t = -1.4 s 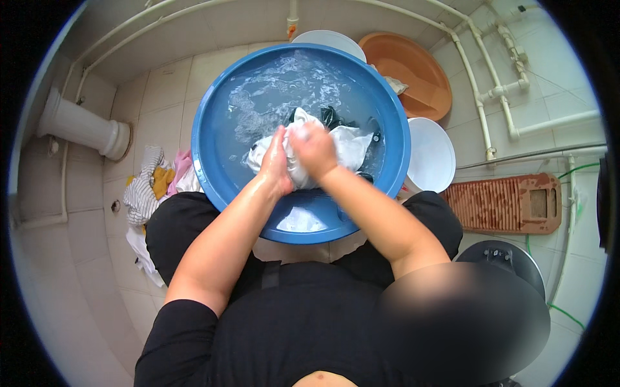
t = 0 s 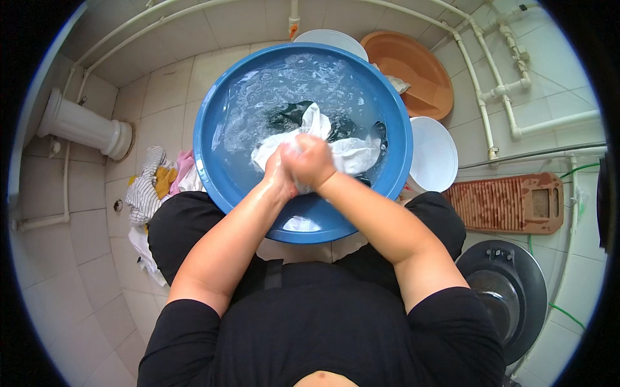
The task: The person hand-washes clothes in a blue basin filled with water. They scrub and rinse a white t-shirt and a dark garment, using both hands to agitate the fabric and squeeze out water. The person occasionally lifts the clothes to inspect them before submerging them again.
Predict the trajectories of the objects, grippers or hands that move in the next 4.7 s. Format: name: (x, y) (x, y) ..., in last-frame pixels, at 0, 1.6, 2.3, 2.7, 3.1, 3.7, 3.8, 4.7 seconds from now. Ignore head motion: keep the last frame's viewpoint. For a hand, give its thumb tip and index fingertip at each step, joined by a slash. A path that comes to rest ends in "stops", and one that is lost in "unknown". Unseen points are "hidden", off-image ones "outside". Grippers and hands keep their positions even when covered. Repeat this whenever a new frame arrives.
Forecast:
white and dark green garment: (318, 145) (318, 144) (301, 136) (298, 136) (295, 139) (296, 138) (297, 131) (334, 97)
left hand: (291, 140)/(308, 140) (296, 142)/(314, 143) (264, 117)/(281, 107) (250, 118)/(277, 115) (253, 151)/(273, 141) (271, 117)/(288, 117) (269, 116)/(269, 111) (307, 146)/(300, 115)
right hand: (286, 146)/(297, 152) (284, 147)/(298, 153) (328, 135)/(329, 125) (338, 132)/(341, 129) (260, 189)/(266, 180) (307, 126)/(327, 106) (319, 131)/(339, 103) (390, 75)/(385, 53)

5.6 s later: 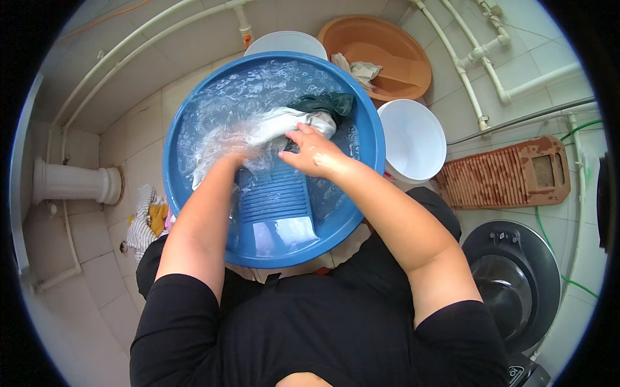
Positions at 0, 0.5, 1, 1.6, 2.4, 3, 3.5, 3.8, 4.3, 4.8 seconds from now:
white and dark green garment: (283, 124) (246, 119) (234, 105) (247, 141) (281, 150) (279, 171) (297, 106) (376, 30) (357, 53) (357, 53)
left hand: (259, 155)/(247, 133) (218, 132)/(214, 117) (194, 149)/(211, 102) (180, 163)/(230, 134) (222, 153)/(231, 150) (243, 164)/(265, 160) (209, 147)/(236, 140) (230, 155)/(249, 151) (238, 157)/(253, 148) (100, 225)/(104, 212)
right hand: (280, 157)/(288, 133) (267, 145)/(275, 123) (266, 123)/(278, 90) (255, 145)/(251, 125) (276, 127)/(265, 132) (258, 161)/(265, 162) (351, 92)/(319, 90) (355, 74)/(344, 82) (264, 139)/(260, 135) (267, 172)/(263, 153)

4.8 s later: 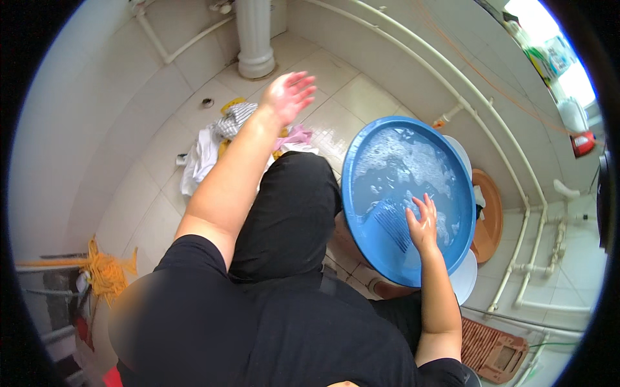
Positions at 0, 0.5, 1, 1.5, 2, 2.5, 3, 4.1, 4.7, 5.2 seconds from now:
white t-shirt with red lettering: (291, 150) (267, 177) (258, 129) (430, 90) (402, 196) (393, 187) (404, 207) (407, 210) (393, 205) (383, 208)
left hand: (292, 78)/(303, 79) (264, 181)/(259, 182) (224, 78)/(240, 69) (552, 51)/(567, 63) (400, 229)/(403, 215) (386, 221)/(388, 215) (378, 246)/(378, 239) (365, 283)/(367, 277) (358, 235)/(353, 227) (380, 200)/(392, 187)
right hand: (409, 211)/(416, 200) (403, 197)/(401, 192) (411, 206)/(407, 201) (451, 210)/(441, 192) (438, 221)/(439, 210) (410, 218)/(412, 217) (479, 229)/(476, 229) (473, 200)/(472, 198) (416, 228)/(424, 218) (407, 211)/(412, 198)

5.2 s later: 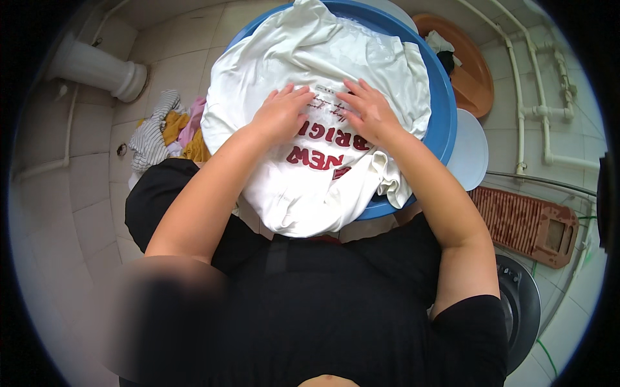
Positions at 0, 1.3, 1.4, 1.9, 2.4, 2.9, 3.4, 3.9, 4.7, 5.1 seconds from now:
white t-shirt with red lettering: (318, 126) (318, 137) (319, 138) (319, 129) (318, 128) (334, 142) (334, 147) (334, 140) (341, 123) (362, 121)
left hand: (304, 121)/(310, 97) (317, 126)/(307, 109) (318, 123)/(306, 109) (298, 80)/(289, 68) (312, 97)/(314, 97) (342, 101)/(348, 94) (356, 116)/(360, 102) (328, 85)/(335, 74) (319, 75)/(335, 84) (352, 119)/(359, 115)
right hand: (347, 113)/(345, 94) (344, 124)/(355, 104) (345, 124)/(356, 104) (365, 99)/(367, 76) (353, 118)/(355, 97) (373, 87)/(366, 88) (370, 108)/(363, 102) (375, 93)/(361, 85) (376, 134)/(378, 122) (518, 112)/(515, 108)

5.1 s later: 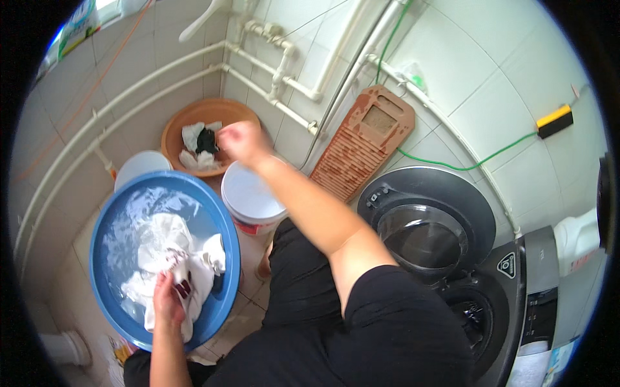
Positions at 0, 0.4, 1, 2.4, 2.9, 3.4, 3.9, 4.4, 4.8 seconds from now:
white t-shirt with red lettering: (174, 266) (171, 269) (174, 268) (163, 279) (160, 272) (163, 279) (162, 277) (163, 271) (163, 272)
small whitish soap: (414, 75) (414, 72) (278, 94) hidden hidden hidden hidden hidden hidden
left hand: (168, 272)/(171, 263) (153, 277)/(169, 268) (148, 287)/(159, 279) (143, 285)/(154, 263) (132, 292)/(157, 263) (134, 292)/(159, 265) stops
right hand: (230, 135)/(229, 133) (404, 85)/(413, 76) (291, 90)/(289, 85) (150, 263)/(146, 262) (158, 289)/(147, 285) (156, 270)/(147, 264) (159, 279)/(150, 274) (162, 287)/(151, 283) (161, 289)/(150, 285)

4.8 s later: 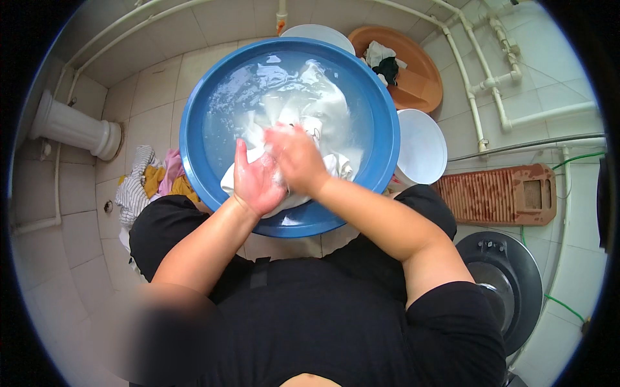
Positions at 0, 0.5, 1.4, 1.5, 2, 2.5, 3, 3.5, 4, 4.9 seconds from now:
white t-shirt with red lettering: (295, 143) (290, 147) (305, 139) (303, 146) (314, 152) (308, 168) (296, 170) (298, 170) (289, 173) (289, 169)
left hand: (239, 141)/(289, 136) (244, 138)/(295, 136) (241, 138)/(282, 139) (246, 136)/(290, 138) (243, 140)/(288, 137) (233, 173)/(281, 163) (234, 175)/(288, 167) (253, 169)/(294, 162) (263, 174)/(285, 168) (238, 171)/(273, 160)
right hand: (278, 156)/(267, 144) (290, 147)/(282, 134) (272, 158)/(264, 141) (287, 138)/(282, 126) (279, 152)/(276, 134) (271, 188)/(264, 170) (288, 172)/(281, 158) (337, 136)/(327, 135) (282, 171)/(276, 165) (263, 204)/(251, 183)

